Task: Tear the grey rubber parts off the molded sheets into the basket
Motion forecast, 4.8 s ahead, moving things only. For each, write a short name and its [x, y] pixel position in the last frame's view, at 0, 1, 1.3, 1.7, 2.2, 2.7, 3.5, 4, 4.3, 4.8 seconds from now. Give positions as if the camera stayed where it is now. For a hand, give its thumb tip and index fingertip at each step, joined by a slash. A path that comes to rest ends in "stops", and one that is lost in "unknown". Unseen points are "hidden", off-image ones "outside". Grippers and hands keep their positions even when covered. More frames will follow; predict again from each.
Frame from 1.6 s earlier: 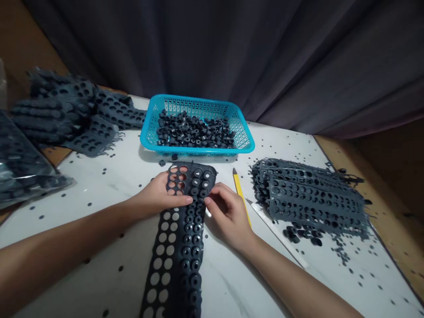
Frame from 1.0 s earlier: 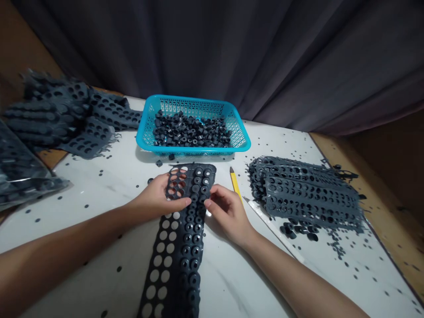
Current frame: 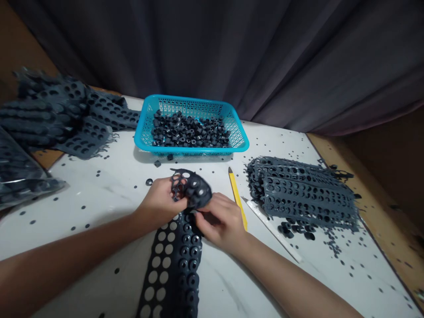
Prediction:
grey perforated rubber sheet: [174, 243] [175, 245] [175, 243] [175, 244] [171, 245] [168, 248] [165, 260] [167, 255] [170, 247] [170, 248]
right hand: [198, 212]/[196, 217] [200, 208]/[204, 206] [205, 196]/[208, 197] [204, 196]/[208, 199] [202, 201]/[206, 204] [206, 210]/[214, 190] [188, 215]/[198, 222] [217, 189]/[222, 204] [202, 200]/[208, 206] [188, 211]/[194, 209]

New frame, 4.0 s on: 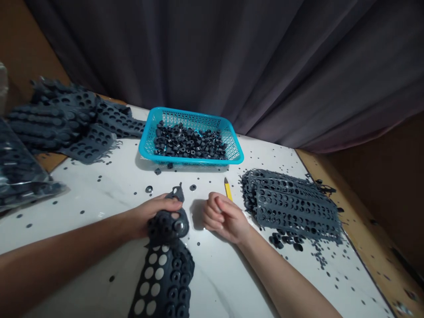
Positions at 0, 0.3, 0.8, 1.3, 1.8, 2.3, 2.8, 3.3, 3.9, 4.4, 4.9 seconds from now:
grey perforated rubber sheet: [166, 261] [168, 253] [168, 254] [169, 257] [161, 281] [170, 266] [182, 265] [180, 273] [180, 257] outside hidden
left hand: [183, 202]/[169, 213] [188, 192]/[180, 206] [183, 194]/[185, 210] [200, 218]/[191, 222] [181, 288]/[162, 265] [197, 202]/[188, 211] [197, 215]/[184, 228] [206, 196]/[183, 216] [192, 162]/[196, 170] [237, 311]/[227, 240] unknown
right hand: [215, 198]/[218, 213] [201, 208]/[206, 214] [187, 218]/[192, 217] [199, 206]/[208, 222] [212, 264]/[220, 265] [198, 228]/[209, 234] [193, 223]/[206, 220] [211, 204]/[210, 222] [211, 161]/[209, 177] [228, 241]/[255, 270] unknown

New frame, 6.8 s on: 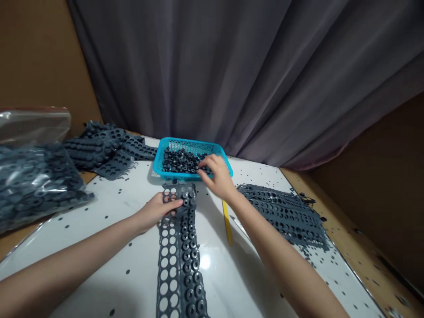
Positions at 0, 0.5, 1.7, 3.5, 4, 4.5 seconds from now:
grey perforated rubber sheet: [179, 252] [178, 250] [157, 238] [145, 240] [159, 233] [171, 227]
left hand: [183, 201]/[178, 203] [177, 209]/[177, 214] [173, 191]/[170, 205] [166, 206]/[157, 219] unknown
right hand: [198, 174]/[198, 171] [178, 205]/[189, 206] [181, 201]/[187, 209] [187, 196]/[195, 212] [211, 169]/[210, 163] [184, 200]/[192, 208]

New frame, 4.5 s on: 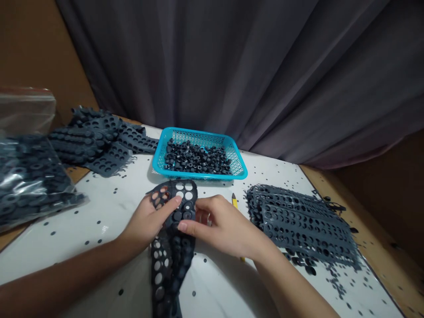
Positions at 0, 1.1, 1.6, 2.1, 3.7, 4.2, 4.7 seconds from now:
grey perforated rubber sheet: [172, 249] [184, 266] [179, 270] [181, 265] [183, 270] [183, 271] [185, 280]
left hand: [182, 196]/[180, 196] [188, 202]/[179, 218] unknown
right hand: [189, 213]/[200, 222] [181, 208]/[185, 222] [185, 220]/[195, 230] [197, 197]/[193, 206] [189, 200]/[188, 213] [198, 192]/[191, 200] [216, 193]/[211, 208]

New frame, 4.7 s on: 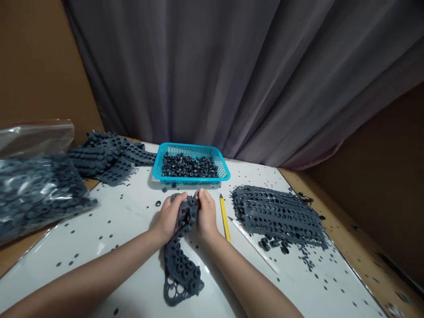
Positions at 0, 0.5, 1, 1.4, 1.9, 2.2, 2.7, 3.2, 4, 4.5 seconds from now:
grey perforated rubber sheet: [180, 252] [175, 253] [175, 253] [176, 248] [182, 229] [188, 236] [201, 253] [201, 244] [194, 238] [172, 244]
small grey rubber ring: hidden [203, 190] [196, 201] hidden hidden hidden hidden hidden hidden hidden
left hand: [185, 193]/[184, 202] [178, 220]/[181, 221] [179, 220]/[183, 213] [169, 207]/[176, 208] [171, 228]/[179, 241] [169, 255]/[180, 272] [179, 303]/outside [198, 195]/[200, 195] [199, 202]/[195, 210] [194, 223]/[189, 227]
right hand: [202, 188]/[199, 201] [208, 181]/[201, 197] [200, 190]/[195, 212] [201, 165]/[198, 174] [197, 222]/[193, 272] [215, 199]/[209, 207] [199, 214]/[204, 209] [213, 206]/[221, 195] [198, 204]/[202, 215] [217, 207]/[221, 218]

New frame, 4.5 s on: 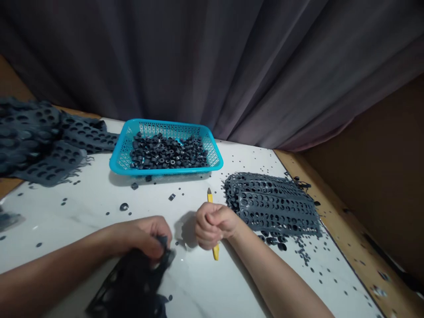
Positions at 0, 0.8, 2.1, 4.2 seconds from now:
grey perforated rubber sheet: [134, 284] [151, 272] [154, 264] outside
left hand: [170, 242]/[165, 245] [181, 211]/[177, 229] [178, 202]/[176, 193] unknown
right hand: [204, 219]/[211, 231] [176, 217]/[189, 231] [195, 157]/[191, 152] [159, 308]/outside

